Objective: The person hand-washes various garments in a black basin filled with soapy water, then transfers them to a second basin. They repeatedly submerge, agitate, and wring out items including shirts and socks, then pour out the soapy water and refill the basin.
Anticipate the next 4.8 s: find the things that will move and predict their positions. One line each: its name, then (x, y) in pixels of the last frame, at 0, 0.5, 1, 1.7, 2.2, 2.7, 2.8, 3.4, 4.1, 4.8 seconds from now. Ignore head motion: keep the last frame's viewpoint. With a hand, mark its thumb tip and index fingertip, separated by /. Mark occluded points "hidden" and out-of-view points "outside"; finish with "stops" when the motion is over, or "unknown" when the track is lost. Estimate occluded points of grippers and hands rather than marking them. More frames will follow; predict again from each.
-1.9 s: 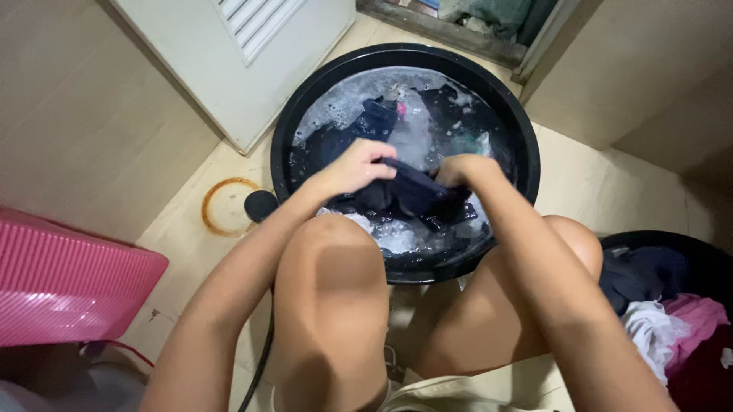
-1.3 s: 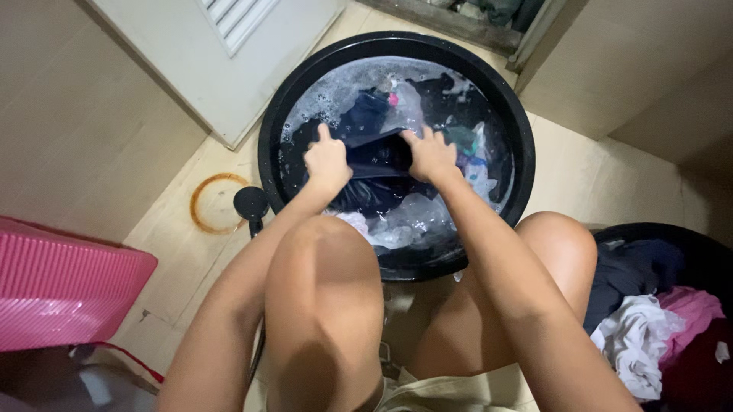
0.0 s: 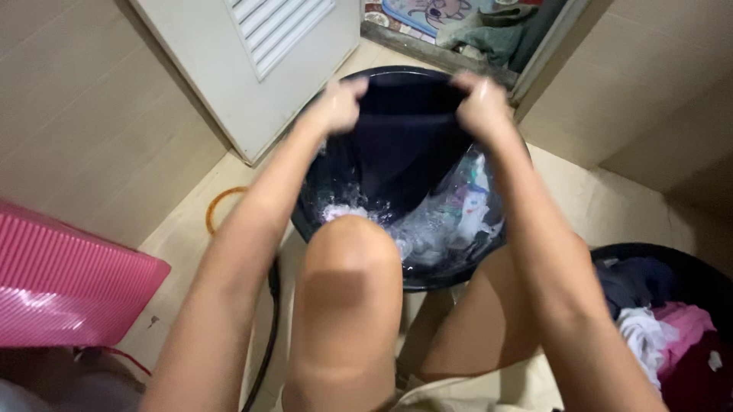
dark navy garment: (403, 143) (401, 159) (399, 171) (392, 172) (411, 123) (425, 75) (421, 86) (395, 139) (392, 130) (362, 218)

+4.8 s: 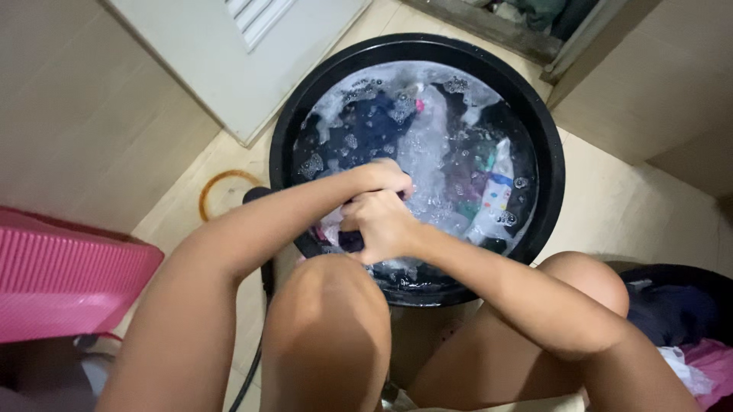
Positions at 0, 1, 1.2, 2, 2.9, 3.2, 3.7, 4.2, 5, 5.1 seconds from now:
dark navy garment: (357, 232) outside outside hidden hidden hidden hidden hidden hidden hidden
gray garment with pink trim: (426, 143) (426, 143) (426, 143) (426, 143) (434, 137) (426, 162) (416, 150) (392, 173) (377, 149) (394, 132)
left hand: (406, 194)/(398, 186) (631, 127)/(607, 177) (655, 176)/(633, 202) (443, 151)/(438, 142) (355, 225)/(351, 218) (371, 214)/(369, 200) (389, 183)/(378, 161) (356, 159)/(345, 156) (383, 182)/(382, 158) (386, 173)/(387, 151)
right hand: (350, 252)/(357, 233) outside outside (509, 139)/(503, 128) (397, 194)/(406, 187) (411, 191)/(417, 177) (428, 112)/(431, 114) (426, 168)/(449, 175) (404, 97)/(391, 103) (442, 76)/(417, 87)

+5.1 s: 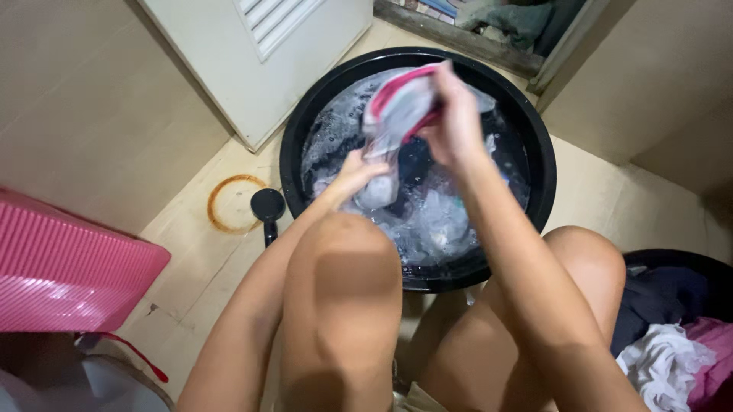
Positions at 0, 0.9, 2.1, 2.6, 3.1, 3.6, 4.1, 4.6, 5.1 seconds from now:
gray garment with pink trim: (395, 124) (402, 115) (396, 138) (594, 112) outside outside outside hidden hidden
blue shorts with black waistband: (393, 133) (393, 133) (393, 133) (393, 133) (393, 133) (393, 133) (393, 133) (407, 137) (403, 161)
left hand: (387, 168)/(387, 149) (393, 126)/(380, 71) (377, 121)/(395, 127) (583, 53)/(576, 98) (695, 230)/(655, 238) (492, 161)/(480, 154) (408, 171)/(399, 164) (370, 209)/(375, 173) (374, 208)/(347, 196)
right hand: (440, 66)/(418, 78) (424, 105)/(395, 101) (381, 117)/(389, 136) (620, 116)/(659, 94) outside (617, 191)/(642, 174) (402, 198)/(405, 181) (390, 177)/(396, 175) (399, 127)/(411, 119)

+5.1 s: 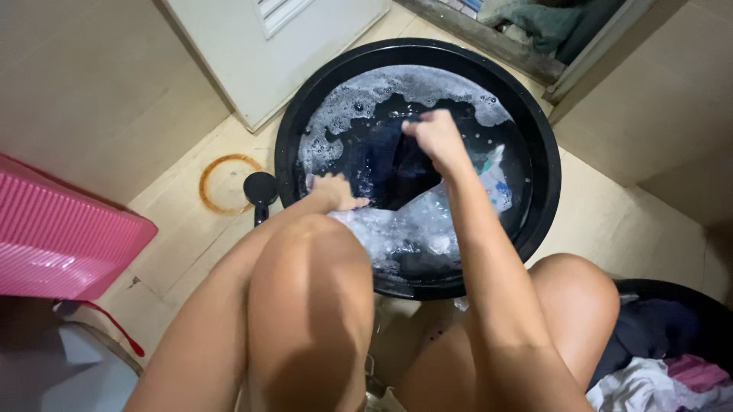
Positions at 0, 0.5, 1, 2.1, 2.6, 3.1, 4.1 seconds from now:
blue shorts with black waistband: (401, 166) (406, 190) (392, 222) (384, 165) (396, 164) (395, 161) (389, 201)
left hand: (369, 205)/(343, 188) (377, 181)/(380, 185) (361, 176)/(357, 170) (336, 105)/(343, 97) (366, 186)/(377, 153) (362, 194)/(373, 180) (390, 95)/(383, 85)
right hand: (404, 125)/(418, 118) (453, 116)/(460, 72) (450, 188)/(457, 178) (465, 115)/(484, 105) (417, 182)/(412, 166) (417, 199)/(416, 183) (488, 135)/(501, 115)

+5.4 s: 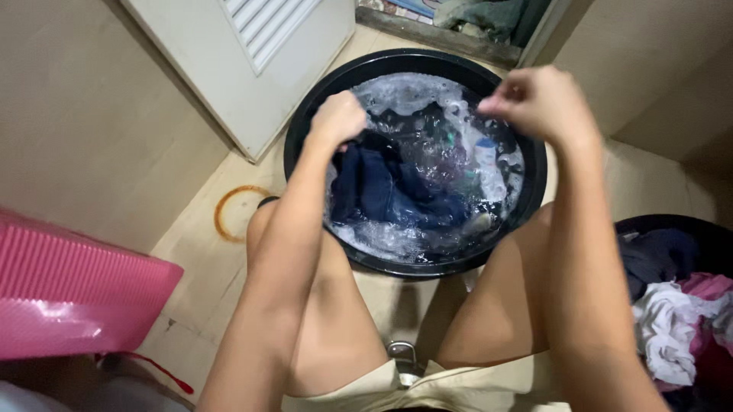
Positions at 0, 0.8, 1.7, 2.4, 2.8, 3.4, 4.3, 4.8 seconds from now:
blue shorts with black waistband: (389, 189) (402, 149) (448, 128) (437, 169) (432, 156) (409, 124) (457, 62) (495, 68)
left hand: (354, 115)/(354, 120) (371, 73)/(371, 82) (436, 181)/(421, 104) (451, 158)/(451, 148) (442, 157)/(446, 144) (434, 102)/(433, 107) (428, 177)/(412, 106) (439, 137)/(440, 124)
right hand: (476, 118)/(495, 108) (436, 116)/(439, 88) (462, 59)/(464, 63) (489, 70)/(482, 98) (487, 59)/(471, 78) (403, 168)/(393, 134) (423, 97)/(428, 92) (446, 70)/(443, 101)

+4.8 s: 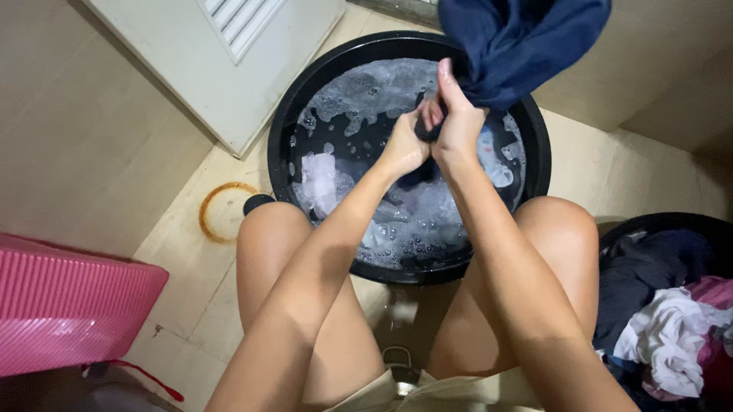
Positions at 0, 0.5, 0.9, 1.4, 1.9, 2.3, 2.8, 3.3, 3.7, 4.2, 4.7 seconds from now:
blue shorts with black waistband: (498, 63) (470, 72) (445, 100) (443, 96) (519, 95) outside (713, 264) stops
purple and teal garment: (460, 167) (460, 167) (460, 167) (460, 167) (460, 167) (460, 167) (460, 167) (460, 167) (427, 143) (431, 141) (437, 152)
left hand: (435, 135)/(437, 121) (442, 140)/(441, 129) (446, 113)/(440, 103) (435, 116)/(432, 103) (456, 65)/(495, 88) (496, 80)/(520, 110) (486, 114)/(490, 122) (431, 114)/(424, 117) (411, 126)/(404, 129) (391, 149)/(390, 142) (398, 160)/(393, 159)
right hand: (444, 65)/(440, 99) (442, 75)/(438, 71) (407, 166)/(404, 128) (397, 151)/(396, 133) (470, 132)/(473, 136) outside (686, 232)/outside (434, 168)/(445, 155) (426, 168)/(438, 150) (431, 124)/(441, 114) (450, 128)/(467, 112)

